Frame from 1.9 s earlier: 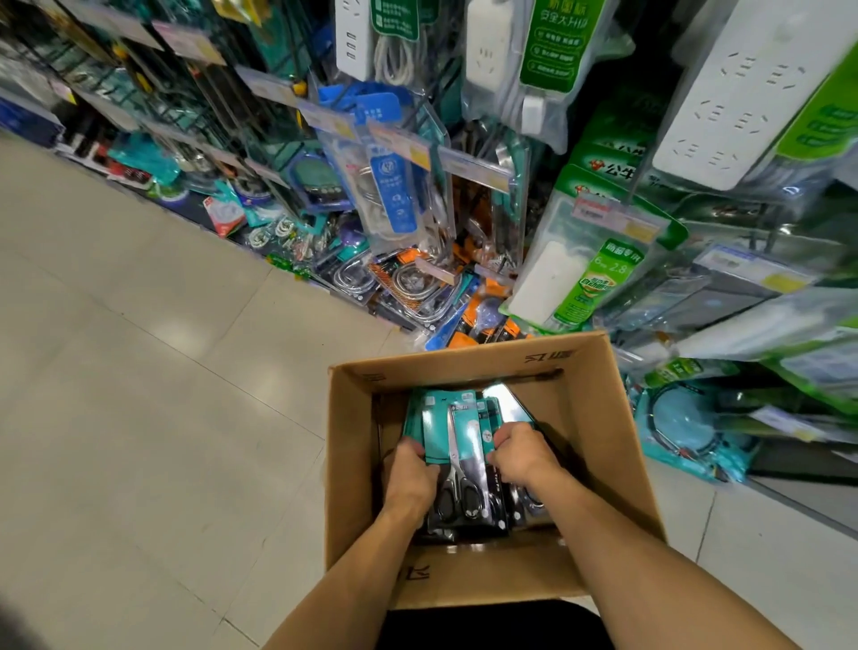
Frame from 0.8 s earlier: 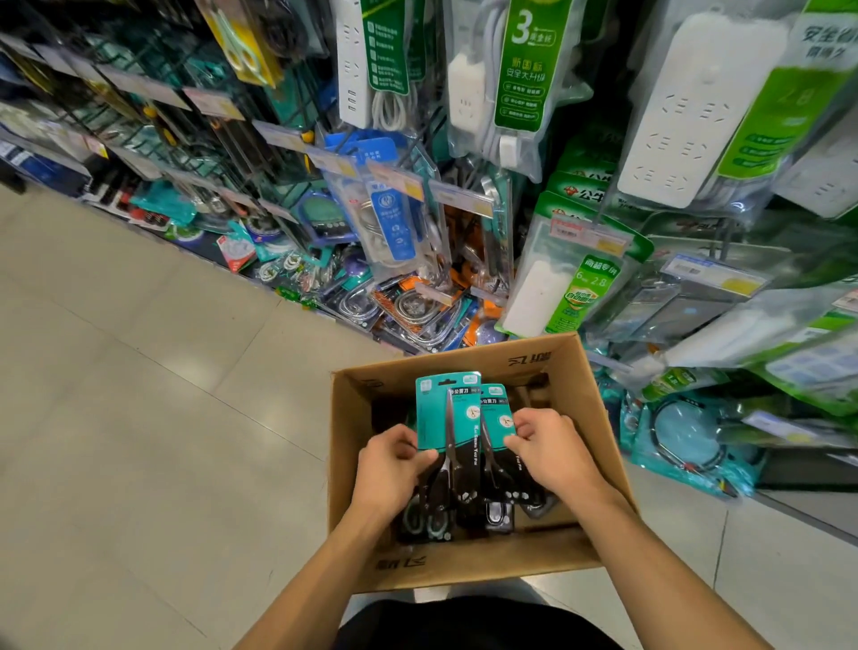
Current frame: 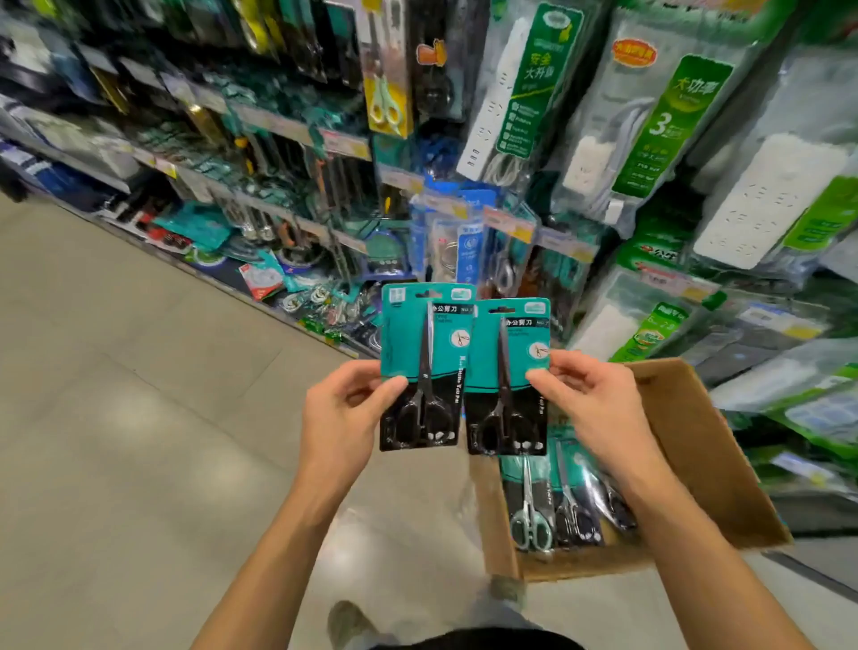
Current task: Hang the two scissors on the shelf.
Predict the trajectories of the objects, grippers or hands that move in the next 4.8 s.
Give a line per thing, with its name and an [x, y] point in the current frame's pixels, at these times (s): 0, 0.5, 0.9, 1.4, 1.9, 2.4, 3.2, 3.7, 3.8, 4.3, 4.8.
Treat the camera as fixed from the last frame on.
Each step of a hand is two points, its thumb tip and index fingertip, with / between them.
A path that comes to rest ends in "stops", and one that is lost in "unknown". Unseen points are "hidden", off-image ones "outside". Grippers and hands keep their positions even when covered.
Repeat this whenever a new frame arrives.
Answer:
black-handled scissors in teal pack: [425, 366] [123, 344] [76, 269] [119, 122] [187, 74] [217, 59] [254, 53] [254, 51] [252, 48] [255, 49] [268, 52]
black-handled scissors in teal pack: [508, 378] [200, 344] [138, 255] [166, 116] [205, 73] [236, 59] [263, 22] [261, 15] [271, 21] [301, 29] [321, 29]
left hand: [402, 375]/[400, 370] [120, 355]/[106, 348] [68, 278]/[63, 277] [113, 130]/[106, 130] [188, 84]/[182, 82] [222, 67]/[220, 70] [254, 59]/[252, 63] [256, 55]/[253, 59] [254, 53]/[251, 56] [256, 50]/[253, 51] [270, 54]/[265, 51]
right hand: [528, 374]/[525, 357] [277, 331]/[260, 314] [209, 256]/[193, 239] [219, 134]/[217, 122] [267, 107]/[260, 91] [288, 83]/[303, 85] [324, 57]/[314, 44] [327, 45]/[311, 39] [329, 42]/[325, 58] [351, 39]/[355, 48] [365, 32]/[372, 43]

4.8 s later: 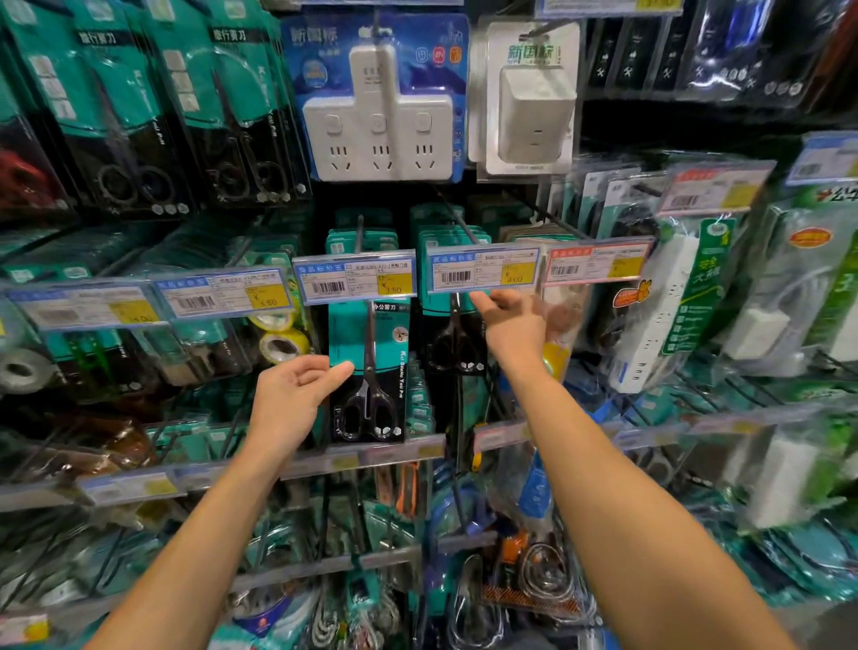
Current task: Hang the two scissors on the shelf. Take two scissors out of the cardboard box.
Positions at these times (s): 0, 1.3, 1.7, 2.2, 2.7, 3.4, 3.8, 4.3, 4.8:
black-handled scissors in teal pack: [369, 366] [364, 402] [364, 365] [362, 351] [368, 331] [373, 314] [367, 316] [367, 316] hidden
left hand: [349, 364]/[336, 364] [343, 410]/[334, 414] [346, 368]/[337, 370] [346, 352]/[335, 356] [352, 331]/[336, 334] [349, 322]/[341, 322] [365, 389]/[355, 354] [544, 482]/[537, 440] outside
right hand: [473, 291]/[481, 299] [395, 422]/[399, 416] [399, 374]/[393, 366] [395, 359]/[395, 353] [395, 335]/[398, 331] [393, 316]/[396, 323] [401, 363]/[417, 351] [568, 502]/[595, 465] outside

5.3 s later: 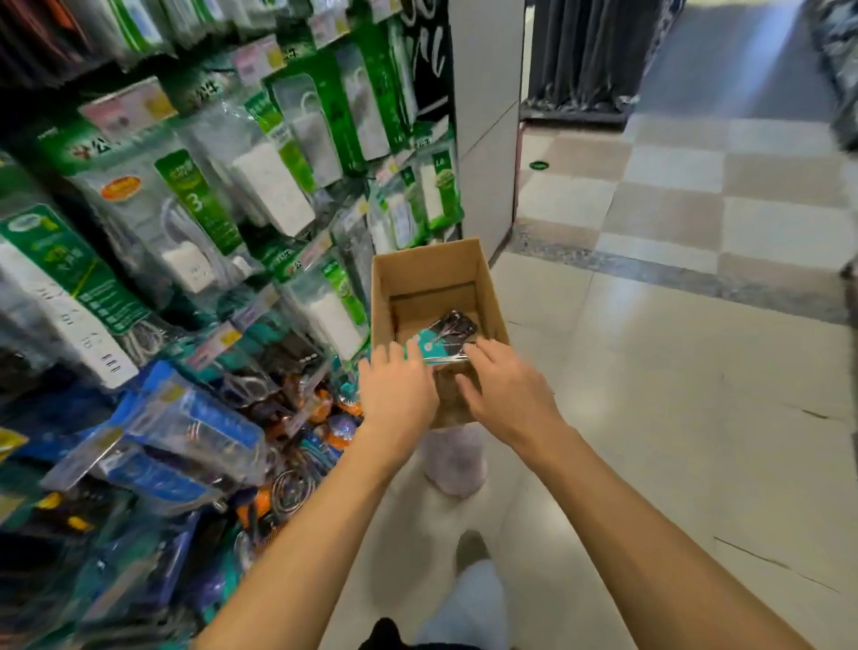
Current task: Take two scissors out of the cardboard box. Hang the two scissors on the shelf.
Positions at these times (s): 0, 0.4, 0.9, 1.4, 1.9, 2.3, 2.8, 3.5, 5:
mint-handled scissors in teal pack: hidden [446, 365] [446, 365] [446, 365] [446, 376] [449, 375] [447, 363] [440, 328] [498, 624]
black-handled scissors in teal pack: hidden hidden hidden [444, 340] [446, 349] [449, 347] [446, 338] [436, 307] [459, 487]
left hand: [428, 365]/[408, 341] [431, 328]/[411, 323] [428, 338]/[406, 328] [447, 361]/[422, 361] [456, 373]/[447, 384] [451, 377]/[437, 389] [445, 363]/[444, 368] [443, 334]/[442, 334] outside
right hand: [461, 375]/[468, 346] [451, 326]/[450, 310] [431, 305]/[431, 302] [436, 330]/[434, 331] [449, 339]/[443, 341] [449, 346]/[445, 344] [446, 329]/[444, 331] [436, 301]/[436, 301] [446, 460]/[449, 469]

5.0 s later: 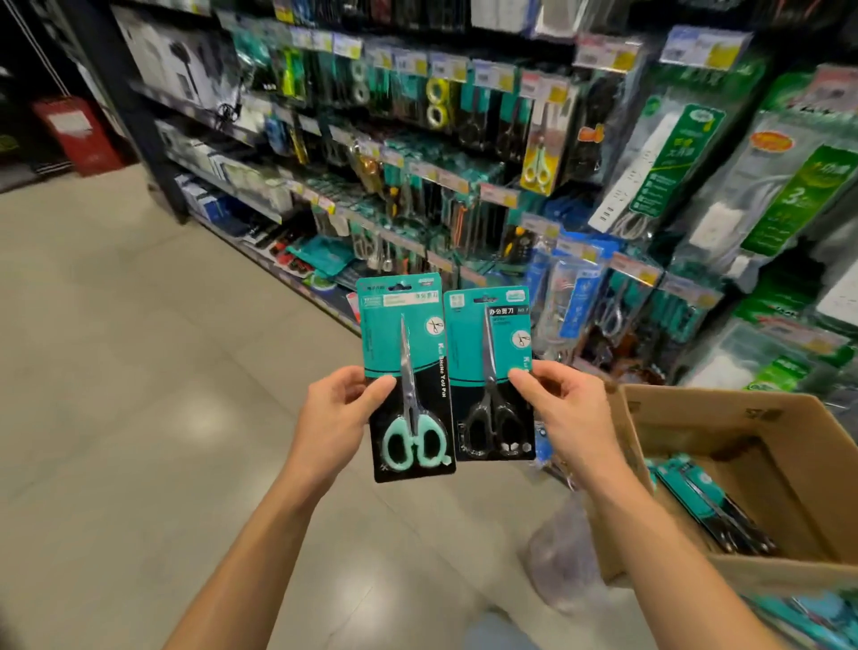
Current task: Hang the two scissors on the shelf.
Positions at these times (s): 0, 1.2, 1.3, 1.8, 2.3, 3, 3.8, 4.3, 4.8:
mint-handled scissors in teal pack: [408, 377] [422, 184] [426, 178] [431, 150] [437, 138] [440, 136] [444, 130] stops
black-handled scissors in teal pack: [491, 374] [470, 183] [471, 178] [465, 143] [468, 131] [474, 121] [481, 123] [501, 124] [505, 122]
left hand: [388, 373]/[390, 375] [412, 178]/[412, 181] [417, 173]/[416, 174] [424, 144]/[422, 149] [432, 132]/[429, 137] [436, 129]/[435, 131] [440, 124]/[439, 125] stops
right hand: [512, 370]/[506, 374] [485, 191]/[483, 192] [486, 185]/[485, 188] [482, 158]/[480, 154] [485, 146]/[488, 147] [494, 136]/[490, 128] [502, 134]/[503, 127] [517, 125]/[528, 133] [522, 121]/[532, 130]

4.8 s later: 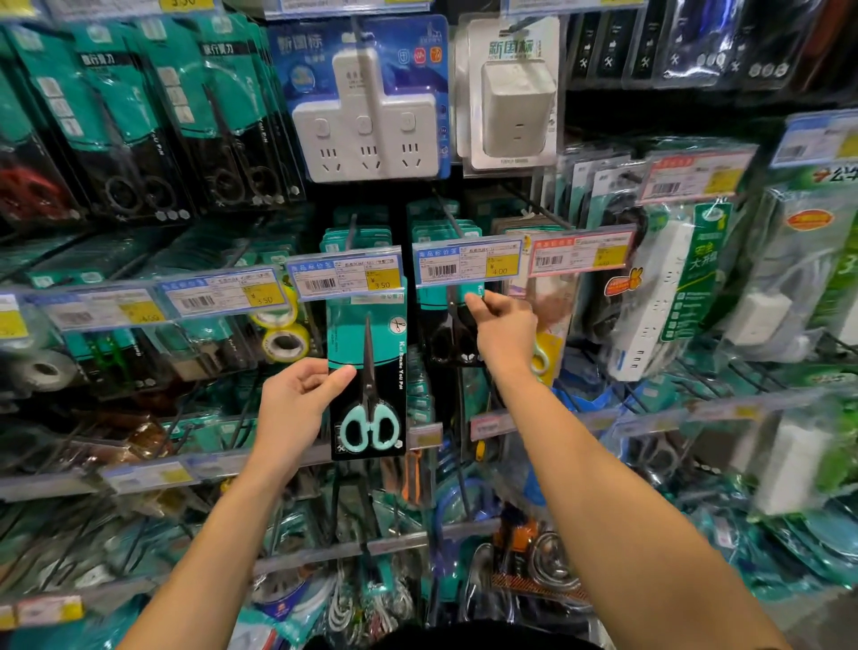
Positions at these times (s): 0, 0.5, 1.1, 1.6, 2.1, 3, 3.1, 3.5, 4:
mint-handled scissors in teal pack: [367, 374] [360, 373] [371, 392] [365, 372] [361, 358] [374, 330] [373, 329] [374, 322] [377, 316]
black-handled scissors in teal pack: [452, 308] [446, 287] stops
left hand: [351, 367]/[349, 371] [343, 371]/[340, 378] [353, 402]/[353, 395] [343, 378]/[347, 363] [338, 360]/[341, 348] [354, 326]/[348, 336] [355, 326]/[346, 334] [357, 332]/[350, 337] [418, 409]/[393, 366]
right hand: [473, 295]/[481, 299] [451, 337]/[472, 334] [390, 413]/[379, 408] [388, 386]/[385, 401] [387, 374]/[379, 384] [385, 329]/[389, 343] [386, 331]/[396, 347] [387, 327]/[394, 354] [432, 408]/[459, 376]

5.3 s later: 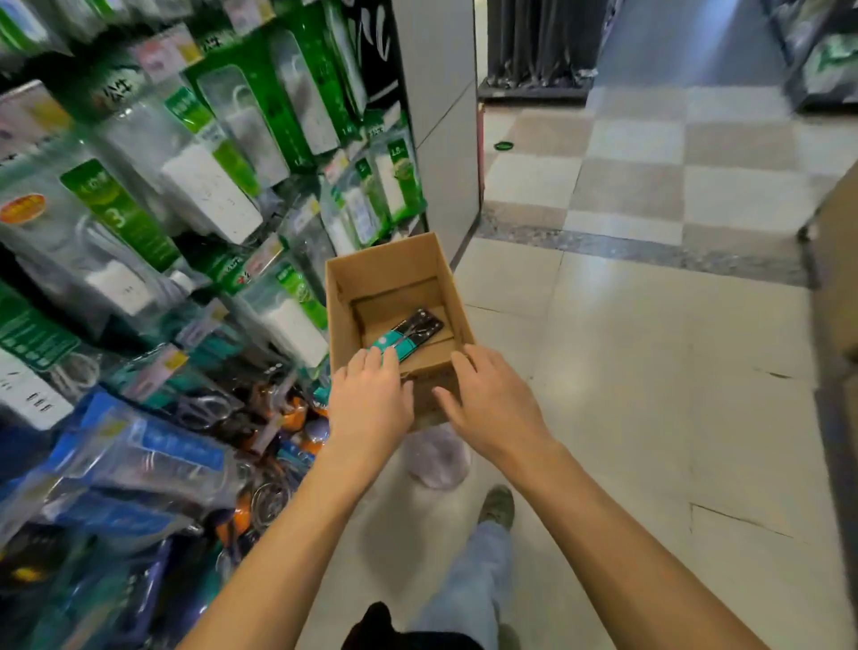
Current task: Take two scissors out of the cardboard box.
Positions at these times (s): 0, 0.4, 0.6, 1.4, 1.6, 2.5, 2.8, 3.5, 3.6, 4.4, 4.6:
black-handled scissors in teal pack: hidden [422, 383] [422, 383] [422, 383] [422, 383] [418, 370] [419, 364] [414, 359] [412, 352] [333, 309] [320, 384]
black-handled scissors in teal pack: [406, 336] [406, 336] [406, 336] [406, 336] [406, 336] [410, 338] [413, 337] [408, 340] [407, 335] [328, 291] [310, 341]
left hand: [409, 377]/[389, 349] [405, 325]/[382, 307] [404, 326]/[378, 312] [414, 360]/[395, 367] [416, 369]/[399, 378] [422, 381]/[418, 393] [421, 363]/[417, 383] [411, 364]/[408, 376] [410, 357]/[407, 368] [323, 325]/[320, 316] [305, 400]/[303, 400]
right hand: [433, 386]/[448, 359] [428, 320]/[430, 292] [421, 304]/[419, 284] [411, 325]/[400, 323] [414, 328]/[402, 327] [405, 334]/[397, 333] [405, 329]/[400, 329] [408, 332]/[397, 331] [407, 328]/[396, 328] [332, 275]/[326, 280] [315, 326]/[306, 328]

